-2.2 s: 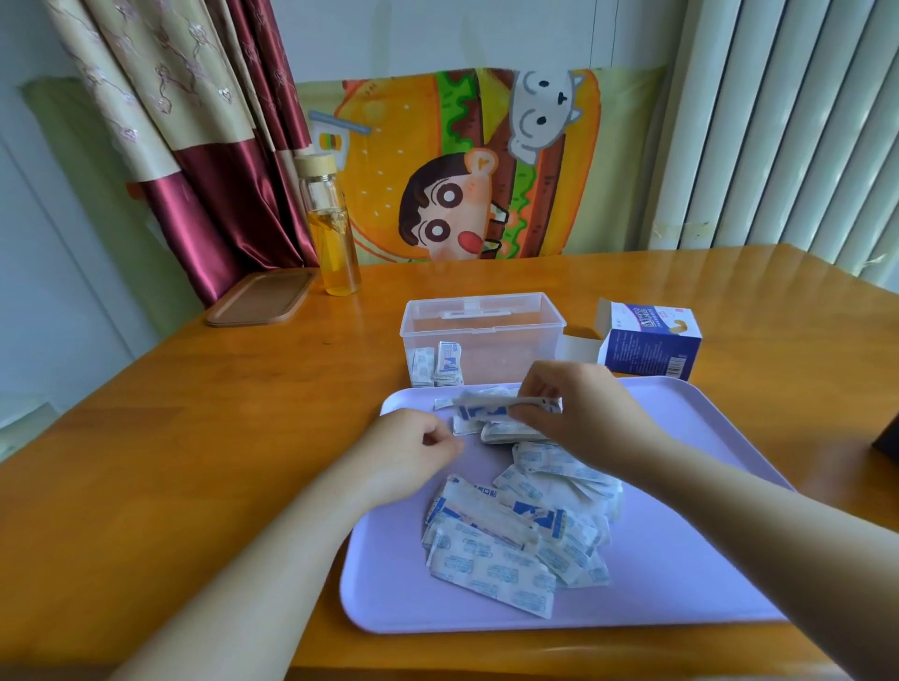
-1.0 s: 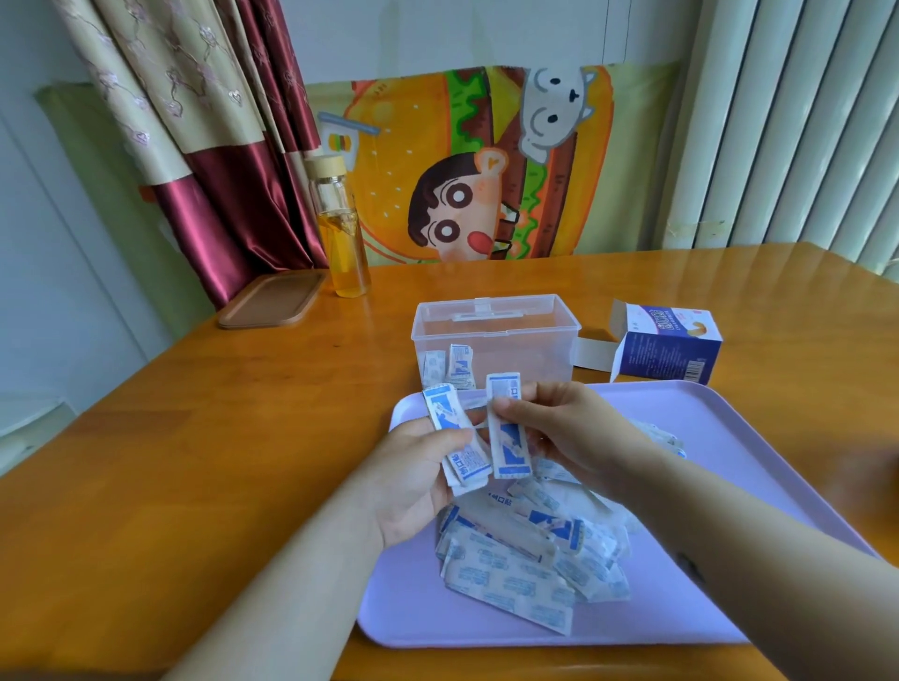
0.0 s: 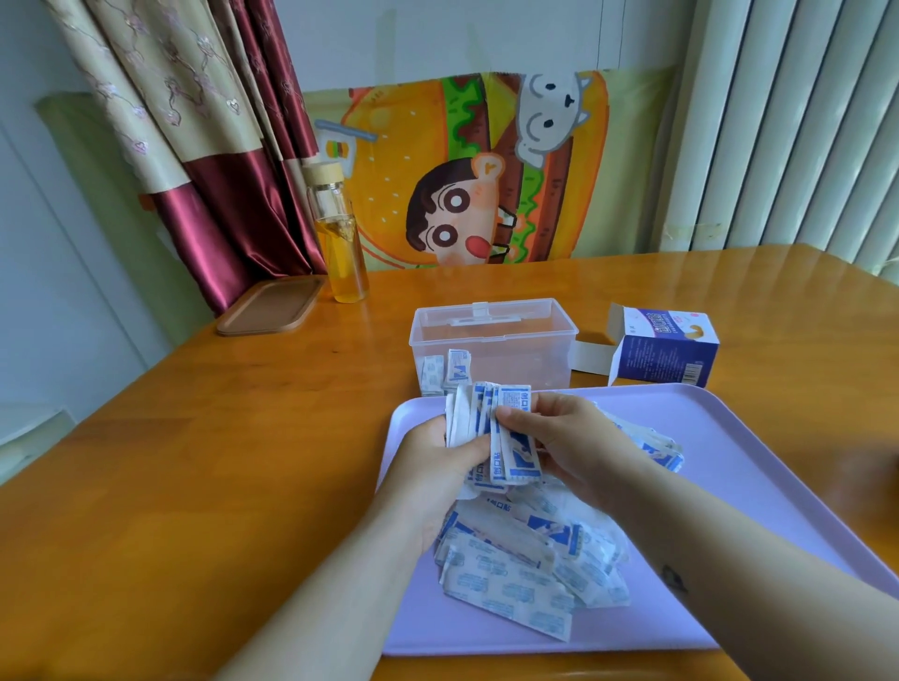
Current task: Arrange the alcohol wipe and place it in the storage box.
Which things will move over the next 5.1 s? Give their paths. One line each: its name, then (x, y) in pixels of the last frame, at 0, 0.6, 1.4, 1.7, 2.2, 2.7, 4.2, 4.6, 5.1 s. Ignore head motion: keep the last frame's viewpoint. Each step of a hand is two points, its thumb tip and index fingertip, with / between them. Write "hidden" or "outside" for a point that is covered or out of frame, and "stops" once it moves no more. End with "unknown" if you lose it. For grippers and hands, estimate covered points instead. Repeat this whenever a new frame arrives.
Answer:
stack of blue-printed wipe packets: (489, 434) (494, 420) (533, 420) (505, 420) (432, 437) (459, 474) (462, 540) (462, 552) (391, 403)
bunch of pale patterned wipe packets: (508, 588) (508, 588) (508, 588) (508, 588) (508, 588) (508, 588) (503, 603) (490, 602) (449, 448)
left hand: (493, 430)/(505, 415) (499, 423)/(507, 413) (462, 406)/(468, 412) (470, 401)/(481, 397) (413, 445)/(435, 403) (420, 474)/(458, 406) (484, 610)/(478, 527) (484, 605)/(476, 563) (436, 419)/(421, 418)
right hand: (493, 409)/(487, 416) (509, 389)/(497, 386) (527, 369)/(516, 386) (495, 404)/(480, 402) (443, 436)/(457, 439) (469, 471)/(464, 449) (481, 596)/(496, 561) (485, 611)/(496, 577) (443, 440)/(479, 463)

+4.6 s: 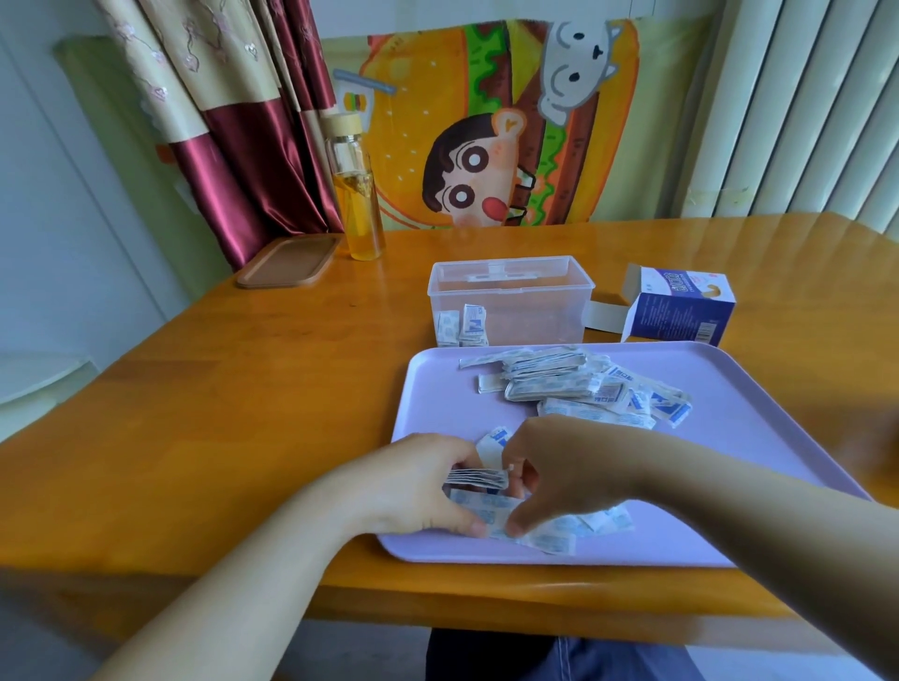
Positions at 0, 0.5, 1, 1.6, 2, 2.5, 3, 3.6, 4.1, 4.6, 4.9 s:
stack of blue-printed wipe packets: (476, 479) (411, 345) (425, 345) (464, 434) (422, 361) (388, 381) (385, 399) (437, 384) (412, 373) (348, 366) (345, 364)
bunch of pale patterned wipe packets: (503, 515) (468, 384) (450, 401) (447, 404) (447, 404) (447, 404) (447, 404) (447, 404) (447, 404) (447, 404) (432, 398)
blue-printed wipe packet: hidden (499, 488) (499, 488) (485, 477) (499, 388) (411, 376) (391, 415) hidden hidden hidden hidden
few white-backed wipe packets: hidden hidden hidden hidden (508, 485) (508, 485) (502, 461) (487, 373) (466, 369) (388, 356) (385, 354)
left hand: (495, 525)/(490, 488) (454, 361)/(439, 362) (444, 366)/(436, 358) (473, 473)/(474, 449) (469, 375)/(460, 376) (418, 352)/(424, 352) (413, 380)/(405, 377) (478, 385)/(483, 381) (459, 377)/(452, 372) (396, 358)/(389, 356) (394, 355)/(386, 355)
right hand: (497, 528)/(508, 501) (461, 379)/(495, 400) (461, 386)/(472, 392) (482, 511)/(504, 466) (497, 410)/(530, 438) (479, 448)/(516, 453) (486, 476)/(536, 463) (480, 371)/(478, 379) (495, 371)/(486, 379) (449, 384)/(459, 360) (427, 431)/(433, 390)

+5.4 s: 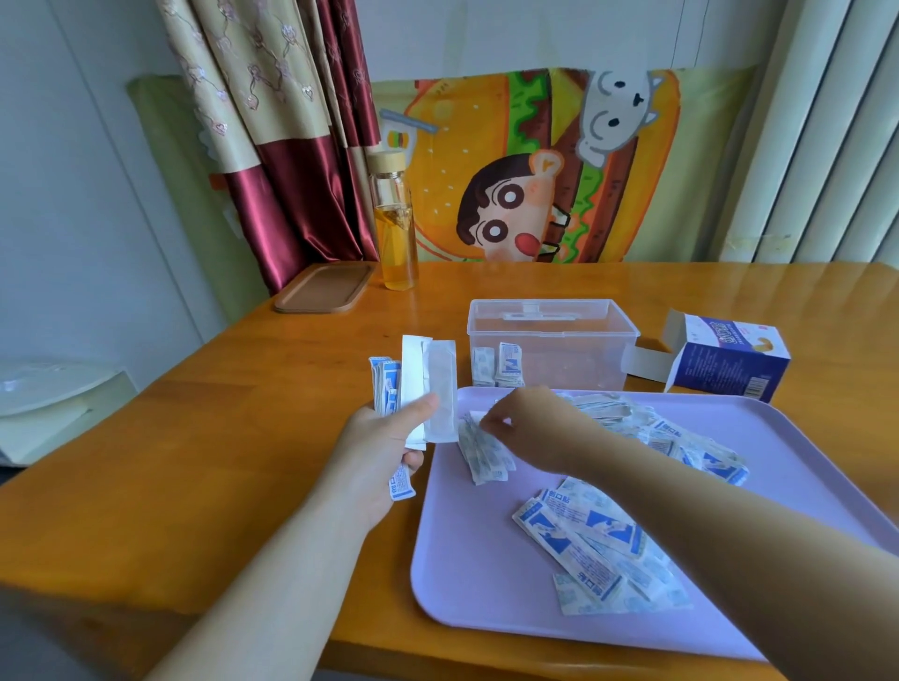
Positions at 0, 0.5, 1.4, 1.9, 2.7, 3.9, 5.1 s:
stack of blue-printed wipe packets: (386, 399) (382, 400) (468, 452) (478, 462) (469, 448) (454, 412) (452, 442)
few white-backed wipe packets: (430, 390) (425, 393) (469, 380) (471, 385) (531, 399) (517, 420) hidden
left hand: (438, 390)/(427, 389) (432, 394)/(422, 391) (488, 405)/(513, 394) (492, 417)/(503, 420) (499, 391)/(510, 405) (496, 410)/(492, 419) (475, 397)/(481, 404)
right hand: (494, 411)/(506, 429) (493, 416)/(476, 385) (492, 454)/(474, 457) (519, 434)/(485, 440) (523, 402)/(504, 396) (541, 403)/(496, 408) (479, 515)/(466, 338)

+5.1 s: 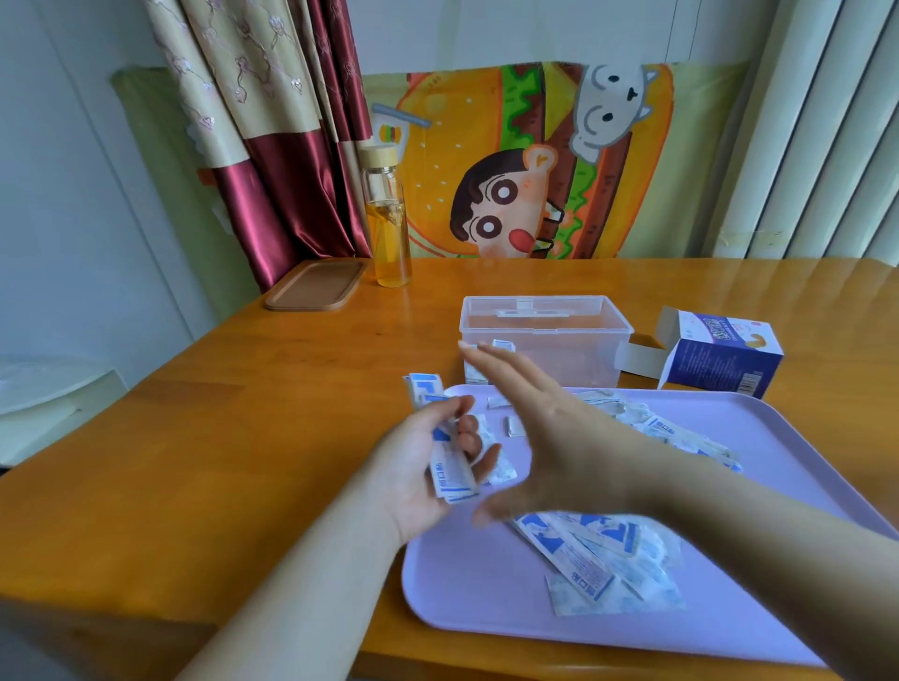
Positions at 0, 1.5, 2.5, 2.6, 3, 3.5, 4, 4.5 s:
stack of blue-printed wipe packets: (444, 442) (534, 231) (543, 362) (542, 367) (542, 380) (529, 382) (523, 382) (528, 363)
left hand: (467, 395)/(473, 403) (544, 233)/(555, 233) (495, 324)/(518, 346) (500, 328)/(518, 345) (506, 350)/(507, 354) (503, 350)/(510, 348) (499, 338)/(505, 342) (489, 318)/(509, 324)
right hand: (471, 517)/(457, 336) (557, 205)/(545, 192) (542, 341)/(549, 339) (541, 338)/(548, 334) (533, 351)/(540, 346) (518, 348)/(531, 347) (520, 350)/(530, 345) (540, 317)/(536, 316)

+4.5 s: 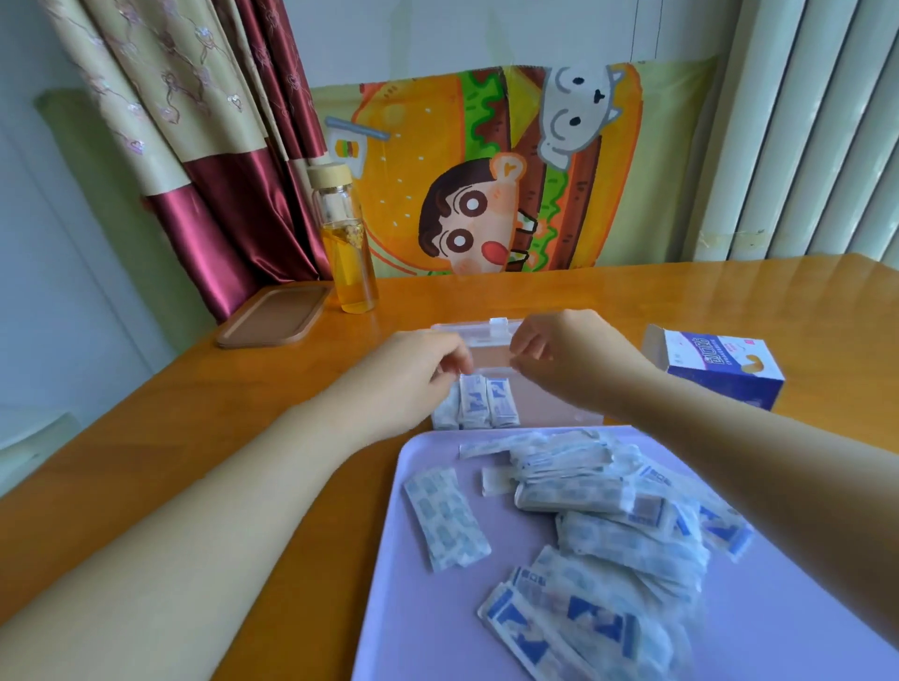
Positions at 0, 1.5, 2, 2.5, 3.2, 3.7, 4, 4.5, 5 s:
bunch of pale patterned wipe packets: (447, 518) (453, 525) (393, 420) (421, 493) (481, 523) (510, 506) (509, 459) (508, 407) (487, 265)
blue-printed wipe packet: (579, 611) (577, 522) (504, 503) (489, 547) stops
left hand: (450, 364)/(474, 370) (433, 534)/(456, 501) (408, 447)/(405, 440) (444, 466)/(468, 474) (521, 518)/(541, 507) (557, 532)/(564, 551) (556, 506)/(564, 525) (532, 432)/(546, 425) (491, 282)/(489, 266)
right hand: (510, 357)/(505, 357) (557, 552)/(587, 547) (475, 519)/(539, 527) (542, 462)/(522, 466) (475, 570)/(478, 424) (500, 647)/(448, 488) (492, 645)/(450, 501) (524, 386)/(517, 392) (483, 283)/(479, 274)

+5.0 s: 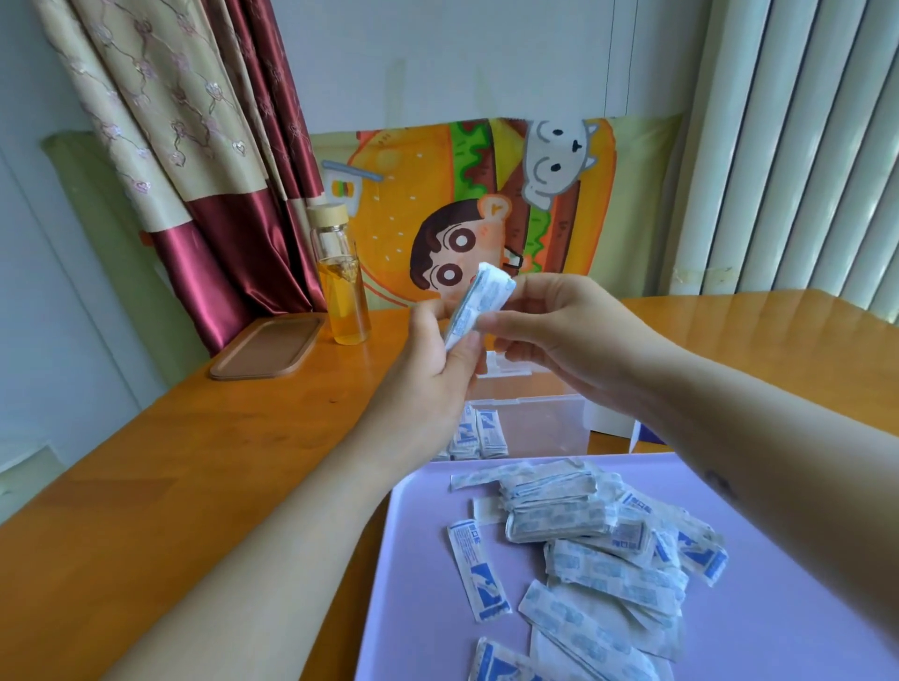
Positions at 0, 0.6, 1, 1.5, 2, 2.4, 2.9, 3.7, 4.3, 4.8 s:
bunch of pale patterned wipe packets: (476, 305) (434, 473) (425, 502) (430, 560) (422, 551) (413, 564) (432, 578) (434, 551) (421, 618) (421, 625)
pale patterned wipe packet: (586, 635) (586, 635) (586, 638) (471, 564) (421, 558) (413, 571) hidden hidden hidden hidden
pale patterned wipe packet: hidden hidden hidden (585, 654) (591, 666) (582, 622) (426, 616) hidden hidden hidden
left hand: (480, 322)/(478, 308) (440, 472)/(458, 472) (435, 494)/(451, 477) (431, 500)/(484, 514) (440, 534)/(463, 525) (438, 529)/(460, 523) (468, 560)/(483, 542) (456, 582)/(471, 573) (419, 596)/(437, 582) (441, 598)/(460, 589)
right hand: (473, 323)/(469, 315) (511, 568)/(521, 555) (519, 629)/(518, 600) (449, 528)/(455, 523) (537, 637)/(534, 587) (535, 567)/(539, 561) (429, 548)/(422, 453) (436, 527)/(412, 489) (415, 564)/(393, 549) outside

